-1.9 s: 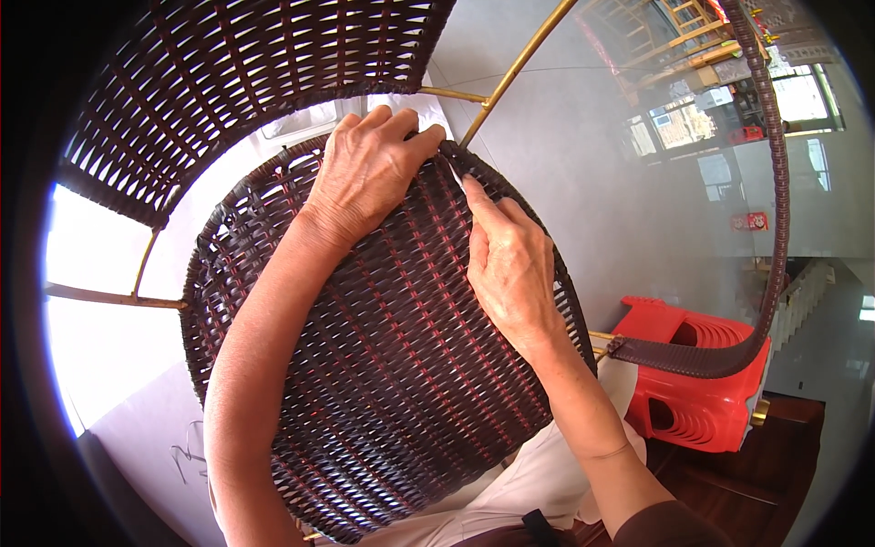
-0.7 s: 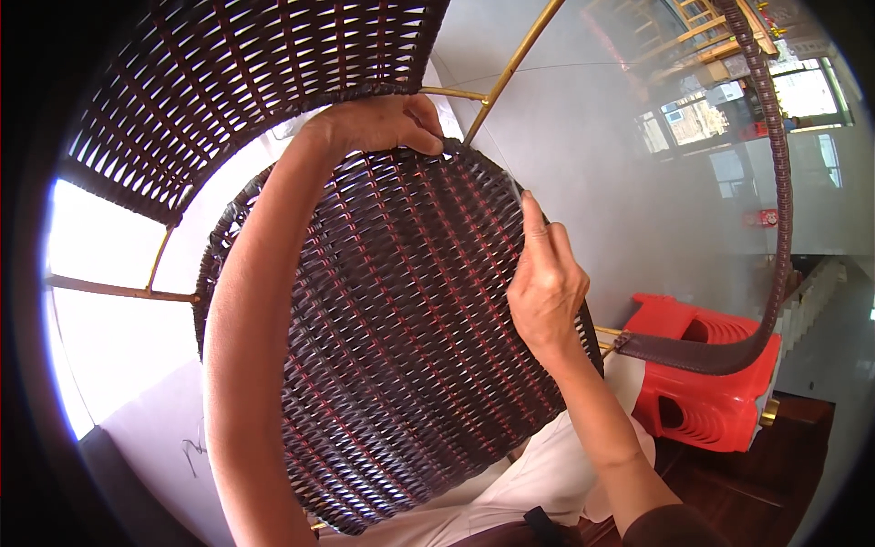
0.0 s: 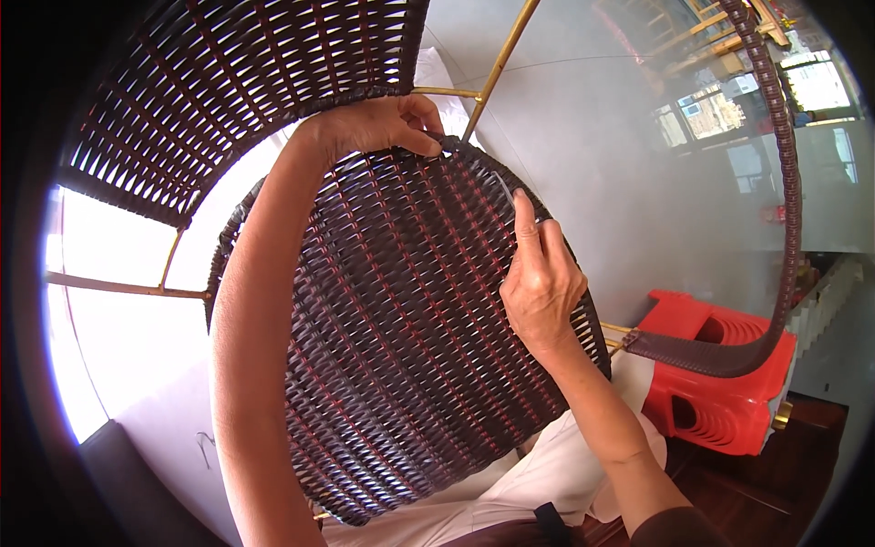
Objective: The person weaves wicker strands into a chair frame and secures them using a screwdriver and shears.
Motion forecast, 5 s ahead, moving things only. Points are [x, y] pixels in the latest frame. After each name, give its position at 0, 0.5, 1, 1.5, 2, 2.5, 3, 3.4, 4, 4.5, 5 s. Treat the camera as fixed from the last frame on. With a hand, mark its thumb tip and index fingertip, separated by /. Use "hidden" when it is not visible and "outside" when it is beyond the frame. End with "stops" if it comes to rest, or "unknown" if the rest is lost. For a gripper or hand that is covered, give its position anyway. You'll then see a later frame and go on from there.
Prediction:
left hand: [438, 157]/[437, 143] [434, 157]/[436, 139] [438, 157]/[430, 133] [420, 152]/[418, 141] [428, 140]/[429, 133] [423, 142]/[428, 135] [410, 147]/[435, 134] [416, 142]/[431, 134] [428, 138]/[429, 135] [431, 135]/[435, 126] [428, 140]/[424, 130]

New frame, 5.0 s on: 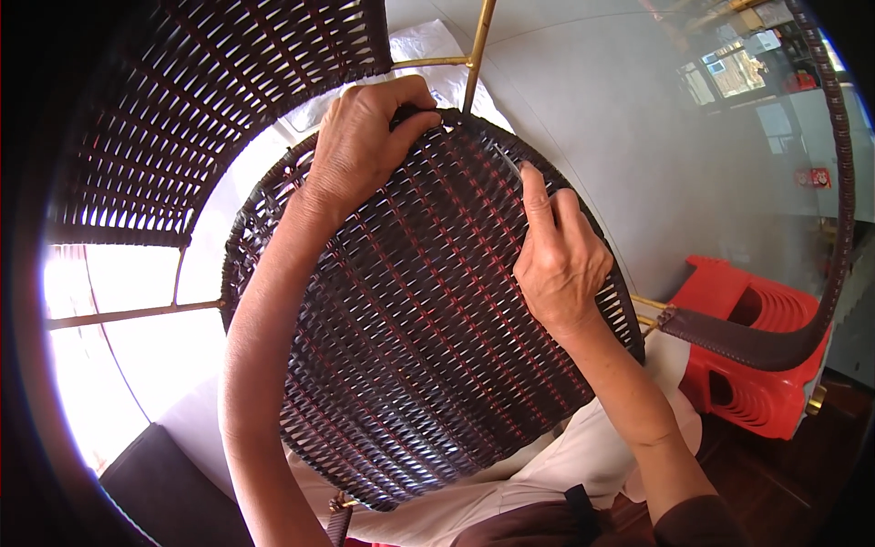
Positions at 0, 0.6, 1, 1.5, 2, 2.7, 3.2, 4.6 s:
dark brown wicker chair with gold frame: [421, 280] [418, 286] [422, 287] [422, 289] [423, 287] [428, 305] [427, 310] [428, 300]
yellow and black screwdriver: [528, 183] [529, 180] [485, 129] [476, 124] [464, 117] hidden hidden [472, 104]
left hand: [427, 120]/[421, 109] [429, 123]/[421, 108] [435, 122]/[429, 115] [429, 148]/[434, 123] [427, 148]/[436, 121] [410, 142]/[434, 117] [423, 161]/[434, 123] [423, 169]/[441, 119]
right hand: [540, 217]/[532, 164] [541, 211]/[529, 161] [516, 160]/[489, 118] [488, 139]/[488, 129] [485, 136]/[489, 131] [442, 111]/[445, 97] [453, 102]/[457, 89] [501, 103]/[510, 107]

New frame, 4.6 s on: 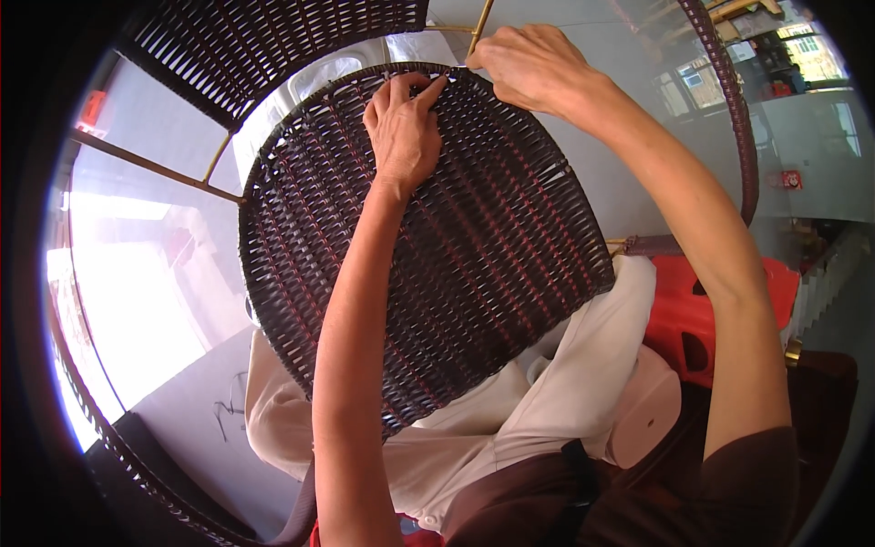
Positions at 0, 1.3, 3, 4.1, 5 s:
dark brown wicker chair with gold frame: [424, 226] [414, 221] [423, 220] [402, 214] [405, 216]
yellow and black screwdriver: [473, 64] [456, 154] [501, 200] stops
small pink-handled shears: hidden hidden hidden [473, 65] [502, 71]
left hand: [429, 115]/[446, 79] [385, 108]/[390, 85] [451, 290]/[427, 251] [512, 370]/[527, 347] [509, 368]/[526, 347]
right hand: [494, 64]/[500, 68] [478, 160]/[459, 142] [773, 294]/[775, 271] [478, 73]/[470, 58] [468, 65]/[481, 79]

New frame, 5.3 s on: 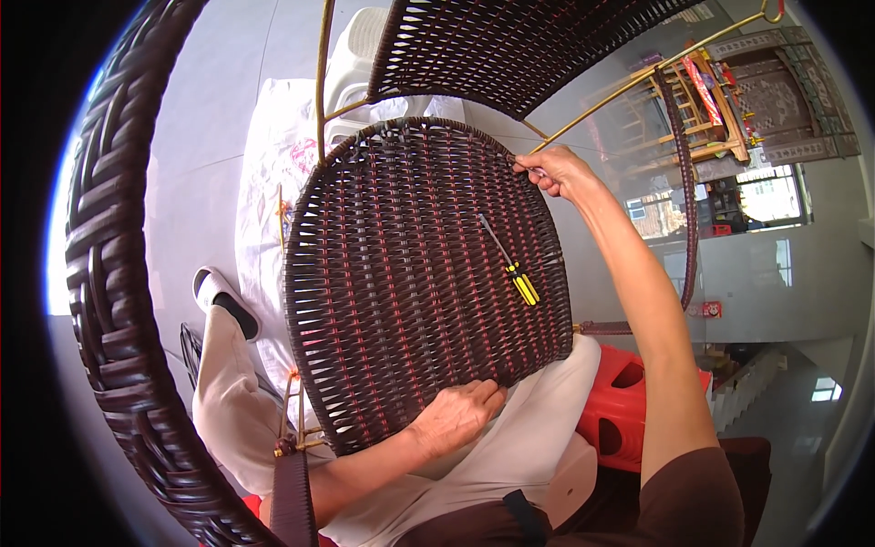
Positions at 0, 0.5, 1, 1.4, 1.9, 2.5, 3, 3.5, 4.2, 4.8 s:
small pink-handled shears: [536, 171] [528, 169] [520, 158] [515, 157] hidden hidden hidden hidden hidden hidden
right hand: [514, 156]/[517, 170] [514, 162]/[522, 170] [518, 165]/[528, 162] [522, 157]/[526, 154] [516, 151]/[515, 150] [525, 150]/[522, 141] [501, 166]/[504, 171] [528, 155]/[520, 149] [508, 143]/[508, 138] [525, 145]/[522, 140]

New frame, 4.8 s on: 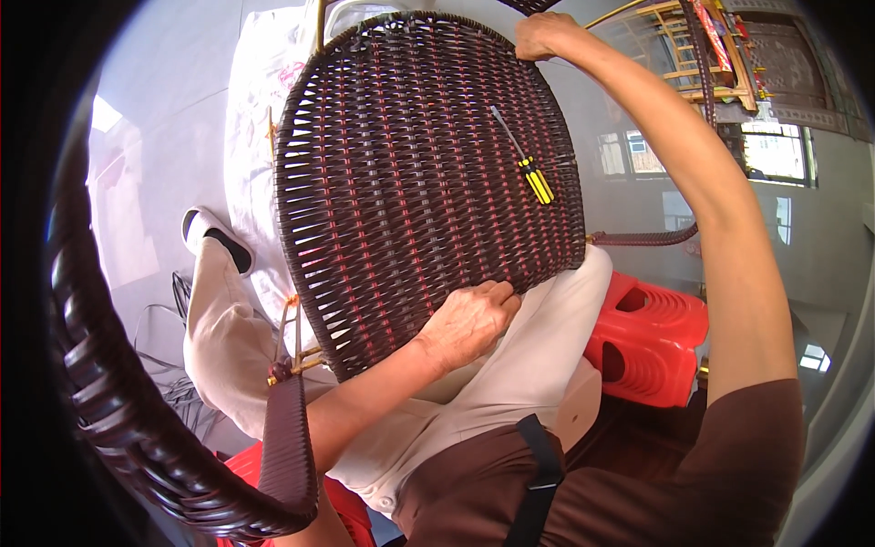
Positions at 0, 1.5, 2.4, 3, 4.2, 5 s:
dark brown wicker chair with gold frame: [424, 164] [431, 177] [436, 167] [433, 162] [444, 160] [455, 148]
small pink-handled shears: hidden hidden hidden [494, 221] [442, 223] [443, 225]
left hand: [495, 318]/[509, 304] [509, 91]/[516, 58] [508, 81]/[515, 56] [482, 55]/[498, 57] [502, 53]/[509, 50] [502, 49]/[510, 50]
right hand: [534, 49]/[530, 46] [525, 55]/[523, 46] [549, 20]/[545, 18] [493, 234]/[506, 200] [442, 238]/[448, 199] [451, 238]/[449, 201]

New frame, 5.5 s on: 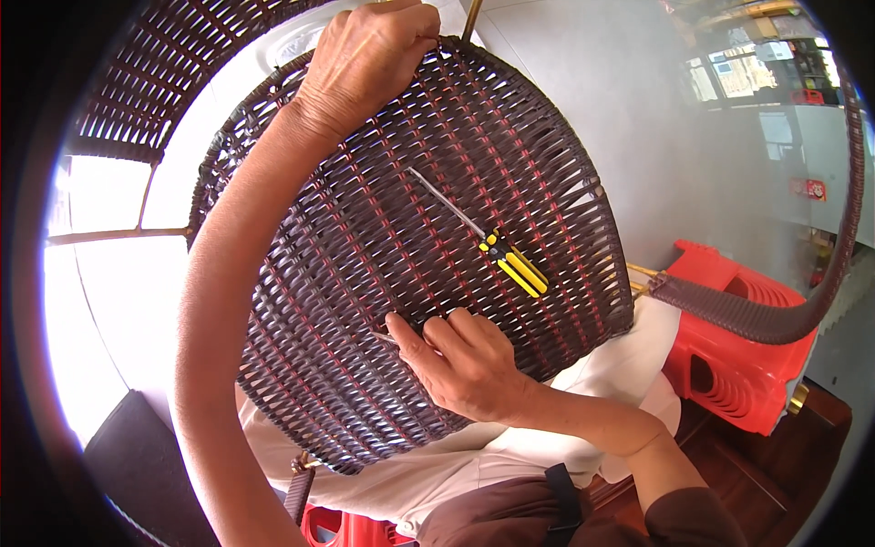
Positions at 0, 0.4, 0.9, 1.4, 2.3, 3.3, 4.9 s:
dark brown wicker chair with gold frame: [407, 226] [409, 229] [410, 237] [411, 235] [407, 227] [409, 229] [385, 226]
yellow and black screwdriver: [488, 242] [488, 242] [488, 242] [488, 242] [488, 242] [488, 242] [522, 106]
small pink-handled shears: [396, 341] [399, 339] [403, 344] [438, 354] [434, 343] [429, 343] [430, 349]
left hand: [425, 39]/[424, 33] [430, 36]/[431, 31] [430, 44]/[429, 38] [410, 68]/[430, 45] [416, 43]/[440, 30] [425, 39]/[430, 33] [423, 52]/[426, 47]
right hand: [416, 350]/[395, 315] [413, 342]/[395, 312] [418, 347]/[399, 316] [435, 357]/[432, 325] [457, 335]/[443, 306] [456, 338]/[441, 308] [533, 131]/[536, 87]

